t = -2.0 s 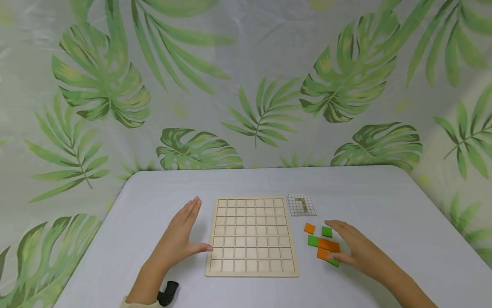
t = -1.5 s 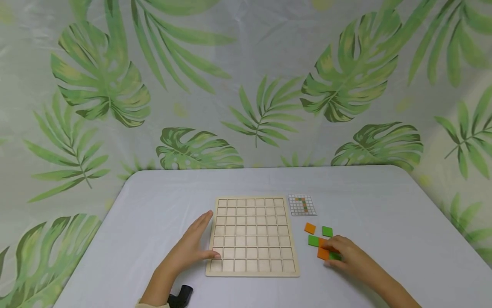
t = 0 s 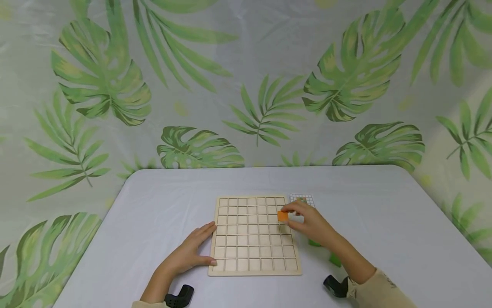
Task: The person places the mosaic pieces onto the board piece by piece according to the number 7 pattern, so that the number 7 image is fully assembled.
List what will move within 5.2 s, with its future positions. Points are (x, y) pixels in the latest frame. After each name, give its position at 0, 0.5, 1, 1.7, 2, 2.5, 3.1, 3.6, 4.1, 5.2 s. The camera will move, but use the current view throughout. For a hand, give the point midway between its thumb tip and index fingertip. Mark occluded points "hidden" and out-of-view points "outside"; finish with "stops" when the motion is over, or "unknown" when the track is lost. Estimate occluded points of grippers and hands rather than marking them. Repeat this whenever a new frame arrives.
orange square tile: (282, 216) (247, 205) (244, 210) stops
green square tile: (314, 243) (314, 243) (314, 243) (314, 243) (314, 243) (314, 243) (313, 239) (284, 207) (256, 200) (252, 210)
right hand: (285, 216) (252, 203) (247, 209) (252, 201) (274, 200) (307, 225) (313, 238) (287, 207) (260, 199) (263, 198)

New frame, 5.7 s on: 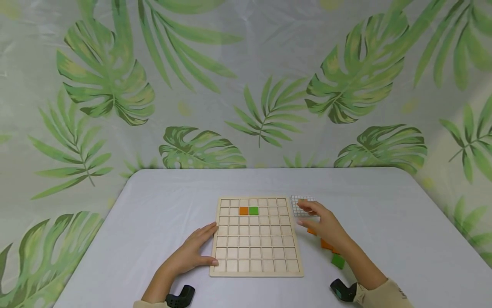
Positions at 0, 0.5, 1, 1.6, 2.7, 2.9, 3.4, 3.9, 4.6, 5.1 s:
orange square tile: (311, 231) (312, 229) (305, 214) (268, 199) (264, 211) stops
green square tile: (332, 233) (332, 233) (332, 233) (332, 233) (332, 233) (332, 233) (332, 233) (333, 233) (292, 214) (269, 219)
right hand: (299, 212) (313, 228) (305, 214) (270, 199) (283, 199) (298, 201) (327, 221) (332, 231) (293, 213) (270, 216)

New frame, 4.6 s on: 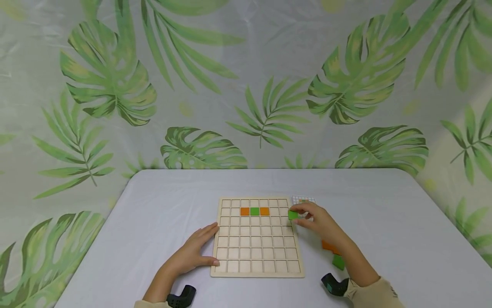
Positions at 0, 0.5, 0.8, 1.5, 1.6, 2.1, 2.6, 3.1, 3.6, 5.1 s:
green square tile: (293, 215) (270, 219) (266, 220) stops
orange square tile: (327, 246) (327, 246) (327, 246) (327, 246) (327, 246) (327, 246) (326, 240) (296, 226) (270, 228) (266, 230)
right hand: (294, 214) (271, 217) (268, 219) (289, 213) (298, 215) (322, 235) (323, 239) (296, 225) (270, 226) (330, 253)

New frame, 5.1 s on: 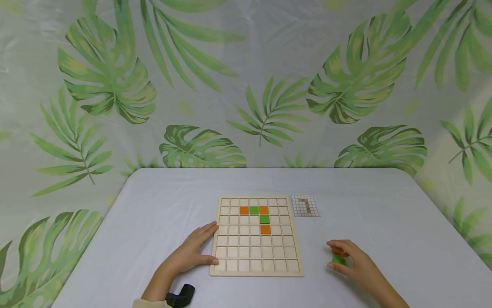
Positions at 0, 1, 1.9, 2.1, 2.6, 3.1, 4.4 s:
green square tile: (338, 260) (326, 249) (269, 240) stops
orange square tile: (337, 250) (337, 250) (337, 250) (337, 250) (337, 250) (337, 250) (296, 239)
right hand: (329, 253) (324, 249) (268, 238) (266, 239) (285, 231) (325, 237) (296, 238)

